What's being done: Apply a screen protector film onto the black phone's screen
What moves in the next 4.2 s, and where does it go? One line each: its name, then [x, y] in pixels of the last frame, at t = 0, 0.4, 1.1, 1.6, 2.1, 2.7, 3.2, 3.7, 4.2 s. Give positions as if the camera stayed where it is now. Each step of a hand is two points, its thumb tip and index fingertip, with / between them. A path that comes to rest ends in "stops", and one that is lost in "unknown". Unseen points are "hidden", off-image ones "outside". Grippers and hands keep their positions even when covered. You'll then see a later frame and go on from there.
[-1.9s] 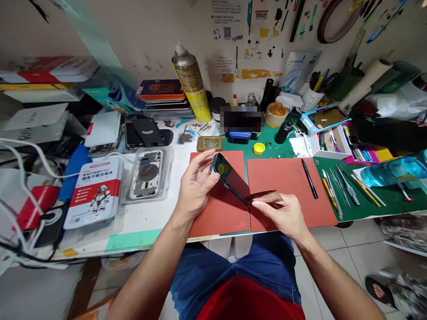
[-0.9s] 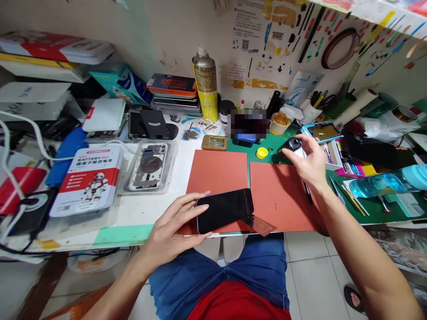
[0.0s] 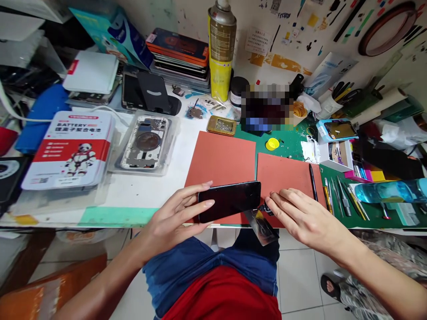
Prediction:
small black dispenser bottle: [274, 208] [271, 209] [292, 155] [299, 135] stops
left hand: [202, 217]/[213, 205] [203, 219]/[214, 205] [203, 216]/[213, 202] [204, 215]/[214, 201] [204, 217]/[214, 199] [205, 216]/[212, 193] [205, 215]/[210, 189] [205, 214]/[208, 185] [205, 214]/[207, 183]

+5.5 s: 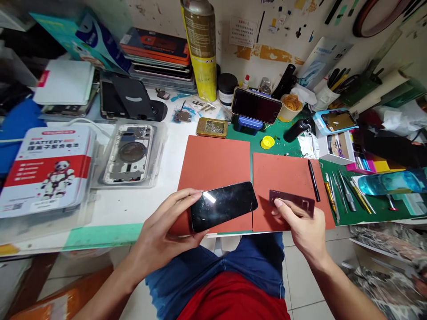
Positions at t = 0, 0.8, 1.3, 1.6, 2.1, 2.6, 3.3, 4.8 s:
thin metal pry card: [292, 204] [273, 195] [269, 189] [267, 187] [266, 189] [267, 186] [267, 186] [266, 197]
left hand: [201, 223]/[202, 195] [200, 228]/[205, 202] [197, 226]/[205, 203] [197, 226]/[203, 204] [196, 228]/[202, 206] [196, 227]/[202, 204] [197, 227]/[201, 203] [203, 229]/[200, 196]
right hand: [275, 203]/[273, 204] [262, 197]/[260, 200] [259, 192]/[257, 196] [257, 191]/[256, 196] [257, 191]/[260, 204] [252, 189]/[254, 194] [254, 189]/[255, 195] [258, 197]/[257, 204]

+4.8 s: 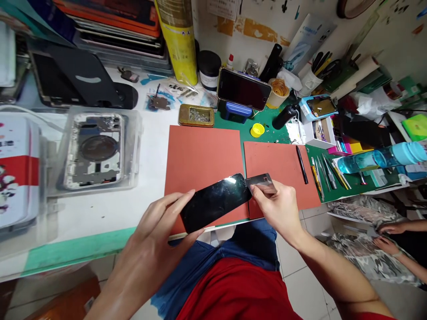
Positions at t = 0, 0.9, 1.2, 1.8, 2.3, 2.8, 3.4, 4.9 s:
thin metal pry card: [261, 185] [257, 175] [260, 173] [259, 173] [259, 173] [259, 172] [268, 188] [269, 189]
right hand: [253, 185]/[252, 193] [250, 179]/[251, 191] [247, 178]/[248, 180] [247, 178]/[247, 182] [247, 179]/[249, 184] [247, 177]/[250, 178] [257, 192]/[257, 196] [257, 194]/[257, 197]

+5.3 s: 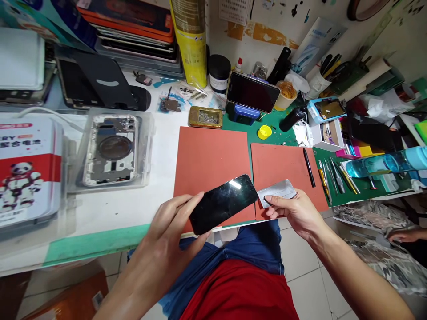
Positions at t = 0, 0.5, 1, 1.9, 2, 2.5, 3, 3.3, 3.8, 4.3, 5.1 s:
thin metal pry card: [276, 193] [278, 180] [269, 175] [267, 174] [267, 172] [265, 172] [276, 186] [276, 190] [276, 190] [282, 173] [282, 173]
right hand: [265, 196]/[265, 200] [267, 185]/[267, 188] [260, 182]/[264, 191] [256, 180]/[259, 189] [256, 179]/[257, 186] [256, 175]/[259, 184] [265, 190]/[266, 195] [265, 194]/[266, 201] [267, 194]/[267, 201] [289, 176]/[302, 165] [263, 193]/[262, 188]

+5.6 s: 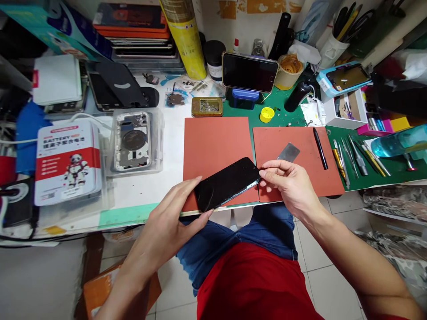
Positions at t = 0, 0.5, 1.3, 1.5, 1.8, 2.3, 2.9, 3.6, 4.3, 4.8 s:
right hand: [259, 170]/[262, 168] [231, 203]/[229, 198] [224, 206]/[220, 203] [231, 203]/[226, 204] [250, 204]/[246, 200] [226, 199]/[225, 202] [265, 195]/[258, 188] [256, 221]/[257, 227] [258, 168]/[265, 187] [255, 160]/[259, 177]

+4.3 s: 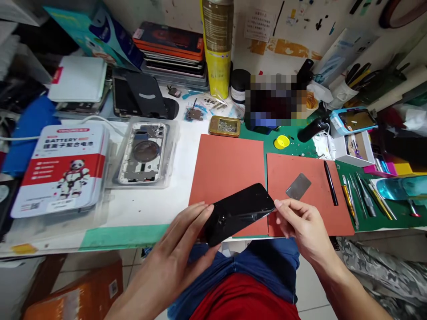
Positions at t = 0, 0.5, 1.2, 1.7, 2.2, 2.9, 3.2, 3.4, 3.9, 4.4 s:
left hand: [210, 240]/[214, 208] [208, 237]/[212, 205] [202, 212]/[213, 192] [202, 209]/[214, 191] [203, 203]/[216, 189] [207, 208]/[219, 192] [210, 210]/[221, 193] [209, 207]/[220, 190] [210, 213]/[219, 194] [210, 215]/[219, 195]
right hand: [276, 201]/[279, 220] [276, 193]/[275, 210] [288, 206]/[284, 214] [287, 213]/[283, 216] [285, 215]/[284, 220] [264, 248]/[260, 249] [253, 248]/[251, 255] [254, 246]/[250, 250] [266, 256]/[250, 251] [262, 257]/[259, 268]

